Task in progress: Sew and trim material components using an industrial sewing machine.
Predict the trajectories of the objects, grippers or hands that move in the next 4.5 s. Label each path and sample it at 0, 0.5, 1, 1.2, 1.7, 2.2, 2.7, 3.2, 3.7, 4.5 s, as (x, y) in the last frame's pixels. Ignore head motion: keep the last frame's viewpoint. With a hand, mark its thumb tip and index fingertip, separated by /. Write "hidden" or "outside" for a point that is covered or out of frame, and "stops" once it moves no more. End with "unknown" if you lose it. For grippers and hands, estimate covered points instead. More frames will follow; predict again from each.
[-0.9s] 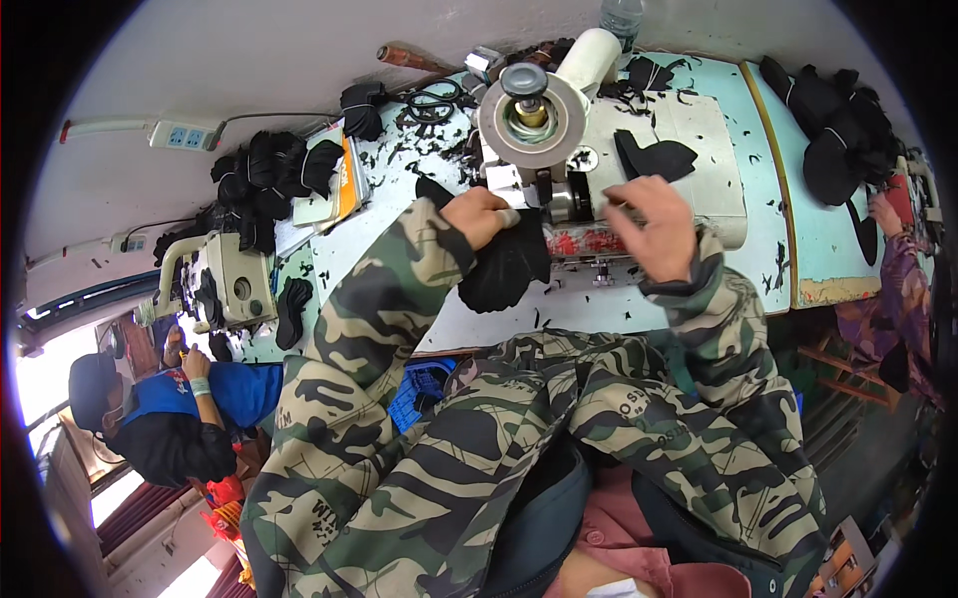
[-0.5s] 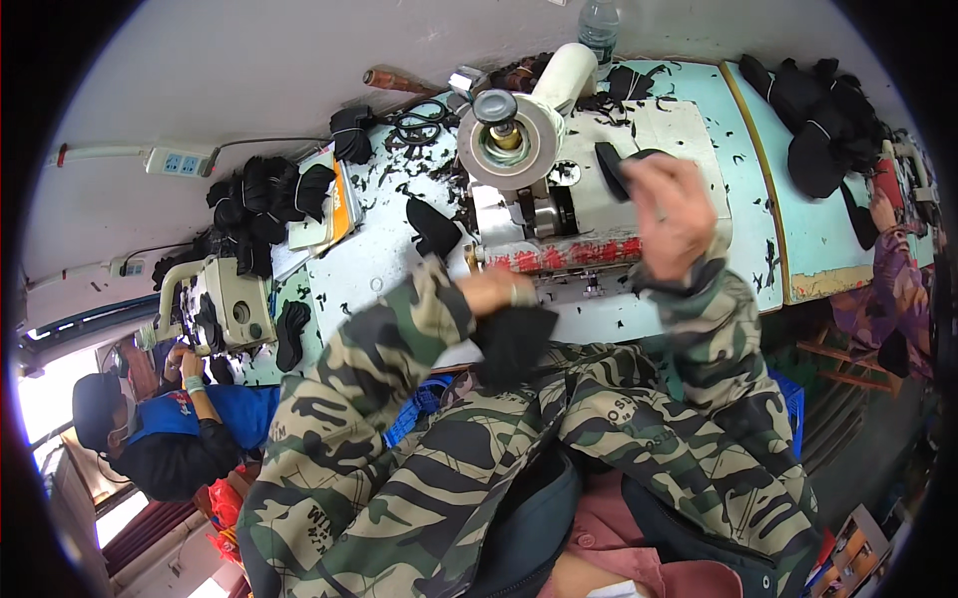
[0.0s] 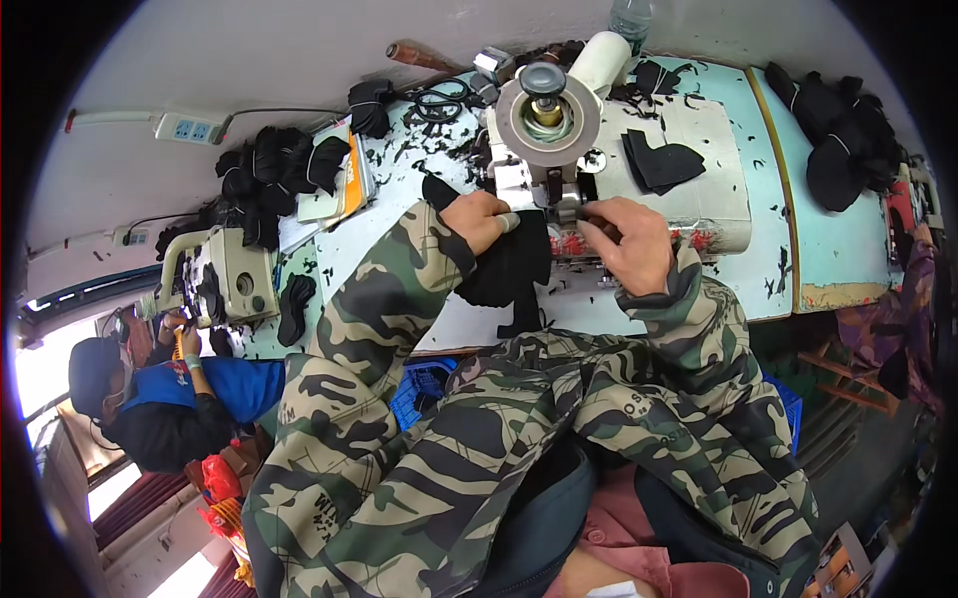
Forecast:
bunch of black fabric pieces: (509, 262) (507, 266) (510, 267) (516, 261) (534, 353) (509, 260) (513, 270) (506, 258) (508, 264) (528, 299)
black fabric piece: hidden hidden hidden hidden (661, 147) (674, 164) hidden hidden hidden hidden
left hand: (515, 219)/(511, 218) (511, 222)/(507, 223) (522, 230)/(524, 235) (520, 225)/(514, 227) (554, 316)/(553, 318) (507, 218)/(505, 215) (521, 233)/(520, 237) (520, 216)/(514, 214) (527, 230)/(526, 235) (528, 260)/(530, 263)
right hand: (590, 227)/(592, 213) (672, 170)/(671, 149) (664, 178)/(659, 160) (632, 205)/(634, 187) (675, 175)/(674, 155) (584, 233)/(586, 215) (676, 171)/(675, 153) (577, 240)/(583, 201) (685, 169)/(681, 151) (623, 118)/(614, 86)

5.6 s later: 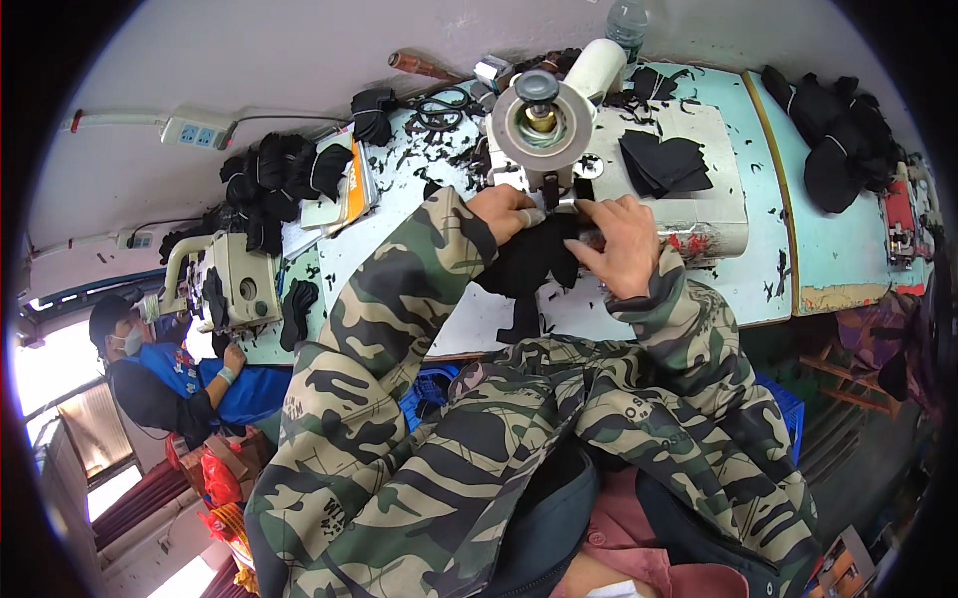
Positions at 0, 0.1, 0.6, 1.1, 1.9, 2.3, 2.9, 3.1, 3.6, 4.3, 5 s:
bunch of black fabric pieces: (519, 262) (515, 260) (526, 256) (513, 264) (537, 275) (530, 268) (518, 265) (521, 256) (518, 268) (524, 255) (533, 255)
black fabric piece: hidden hidden hidden hidden hidden hidden hidden hidden (654, 152) (675, 160) hidden
black fabric piece: hidden hidden hidden hidden hidden hidden hidden hidden hidden (558, 233) (674, 157)
left hand: (536, 217)/(528, 214) (539, 217)/(533, 222) (537, 220)/(530, 215) (523, 230)/(517, 233) (545, 242)/(540, 255) (521, 234)/(518, 241) (528, 231)/(525, 246) (521, 224)/(518, 227) (526, 241)/(527, 244) (535, 217)/(529, 212) (533, 218)/(529, 217)
right hand: (583, 241)/(587, 210) (585, 239)/(585, 206) (596, 236)/(598, 212) (663, 173)/(659, 155) (572, 255)/(574, 232) (555, 249)/(561, 244) (658, 177)/(652, 158) (620, 209)/(623, 194) (673, 172)/(668, 152) (583, 234)/(585, 210) (583, 246)/(582, 217)

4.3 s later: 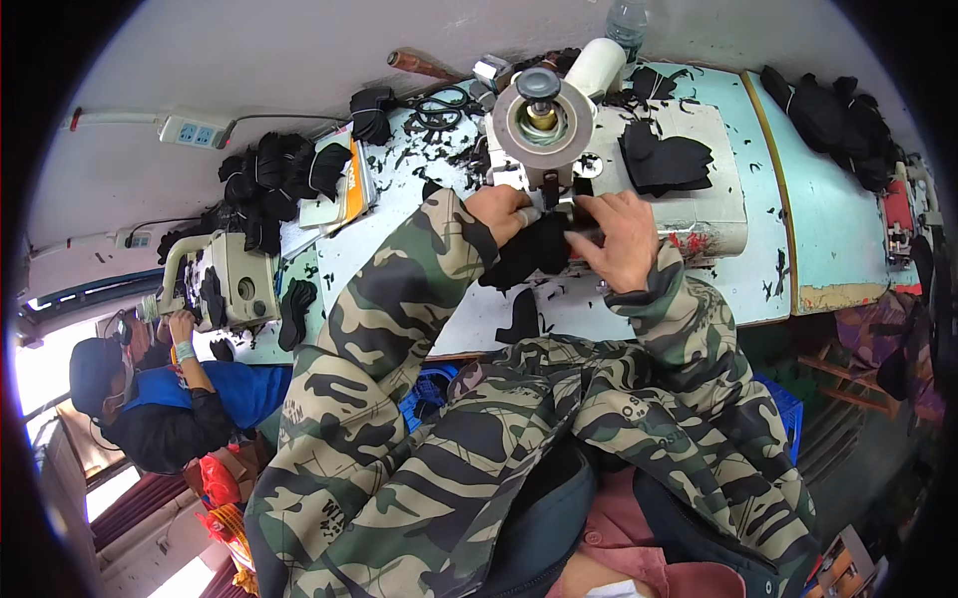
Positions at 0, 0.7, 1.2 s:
black fabric piece: (557, 232) (673, 156) hidden
black fabric piece: hidden (557, 232) (672, 155)
left hand: (533, 216)/(528, 211) (532, 216)/(527, 215) (506, 220)/(506, 229)
right hand: (582, 232)/(584, 209) (581, 245)/(581, 216) (622, 216)/(624, 198)

